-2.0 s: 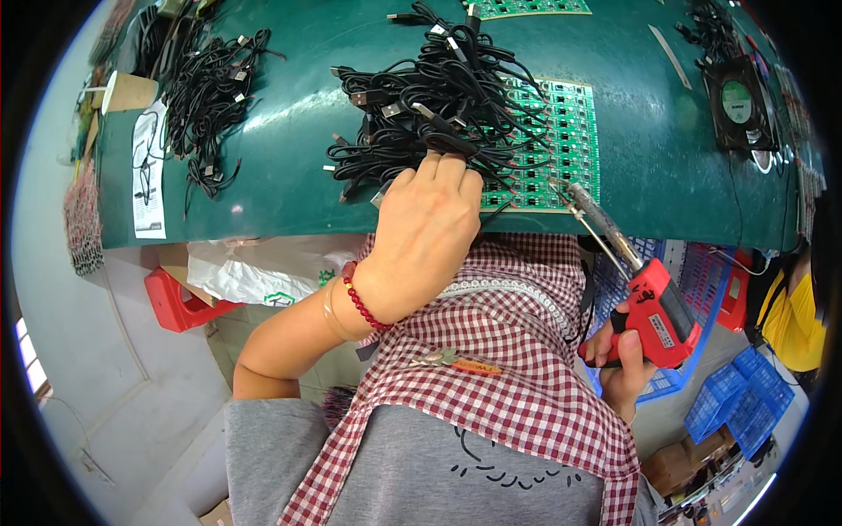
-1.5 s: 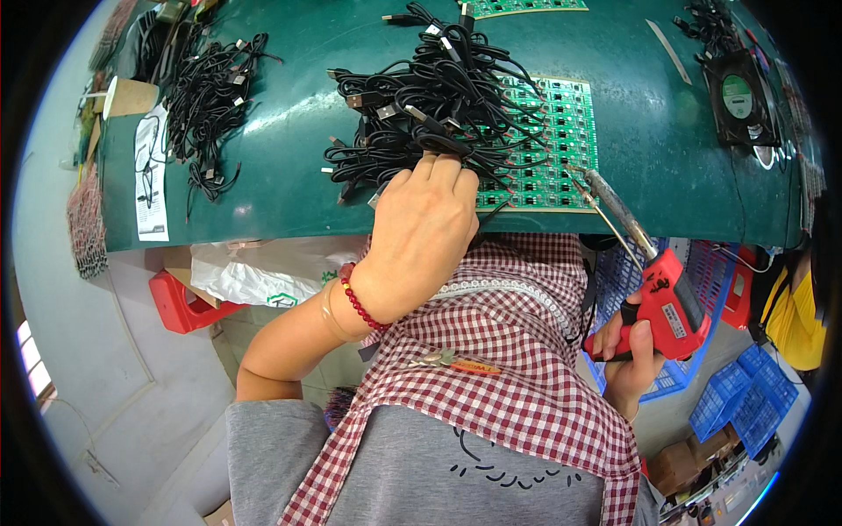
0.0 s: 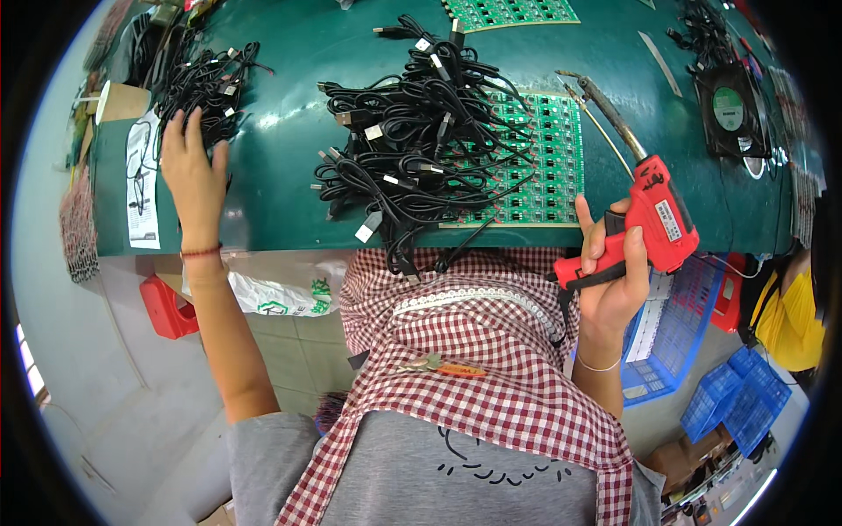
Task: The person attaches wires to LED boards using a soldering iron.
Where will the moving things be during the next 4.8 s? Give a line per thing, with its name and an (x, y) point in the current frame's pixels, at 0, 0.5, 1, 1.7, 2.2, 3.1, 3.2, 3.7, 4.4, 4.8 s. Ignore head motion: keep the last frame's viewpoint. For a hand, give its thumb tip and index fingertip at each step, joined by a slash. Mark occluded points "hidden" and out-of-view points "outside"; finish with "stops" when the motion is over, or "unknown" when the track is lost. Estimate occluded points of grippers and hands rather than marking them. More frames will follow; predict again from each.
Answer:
red soldering gun: (651, 191) (652, 190) (653, 190) (660, 189) (644, 181) (661, 207) (665, 235) (619, 291) (639, 291) (628, 298)
coiled black USB cable: hidden (214, 92) (204, 40) (505, 266) (512, 242) (460, 168) stops
coiled black USB cable: hidden (226, 99) (306, 132) stops
coiled black USB cable: hidden (231, 94) (316, 80) stops
left hand: (217, 136)/(207, 108) (207, 87)/(207, 74) (188, 43)/(215, 29) (514, 230)/(539, 231) (540, 231)/(523, 230) (526, 191)/(520, 189) (521, 189)/(514, 187) (513, 184)/(509, 184) unknown

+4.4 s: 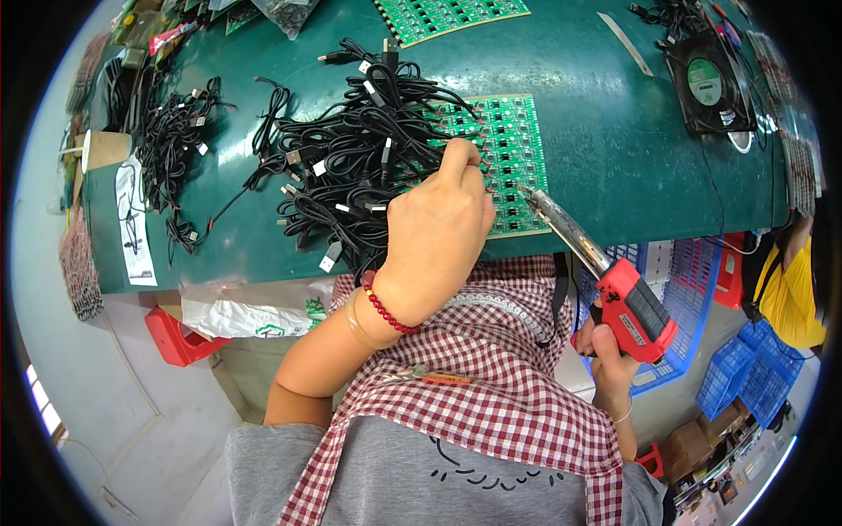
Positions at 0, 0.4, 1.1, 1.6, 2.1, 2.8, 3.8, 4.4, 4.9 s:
red soldering gun: (622, 288) (612, 296) (606, 300) (644, 271) (635, 201) (638, 203) (617, 199) (596, 213) (597, 203)
coiled black USB cable: (268, 168) (268, 168) (268, 168) (268, 168) (268, 168) (274, 163) (456, 285) (471, 282) (486, 273)
right hand: (588, 331)/(598, 300) (584, 336)/(588, 312) (571, 341)/(572, 333) (606, 313)/(601, 279) (604, 245)/(595, 214) (612, 240)/(598, 212) (554, 260)/(580, 215) (531, 275)/(539, 257) (536, 273)/(541, 268)

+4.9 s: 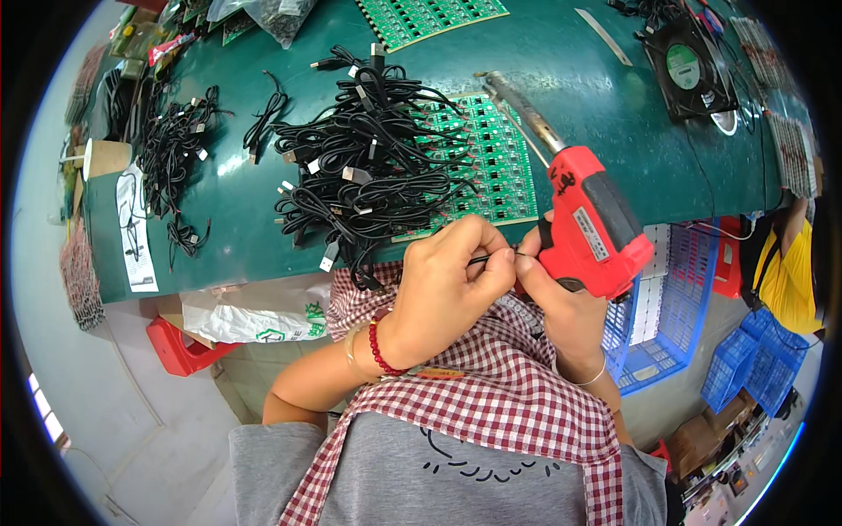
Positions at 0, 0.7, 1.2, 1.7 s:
red soldering gun: (579, 187) (579, 180) (624, 269) (588, 286)
coiled black USB cable: (476, 262) (480, 268) (411, 172) (407, 172)
left hand: (502, 252)/(493, 252) (498, 266)/(495, 259) (465, 199)/(460, 199) (462, 195)/(456, 193)
right hand: (523, 257)/(528, 252) (528, 248)/(533, 226) (600, 313)/(600, 279) (562, 331)/(565, 311)

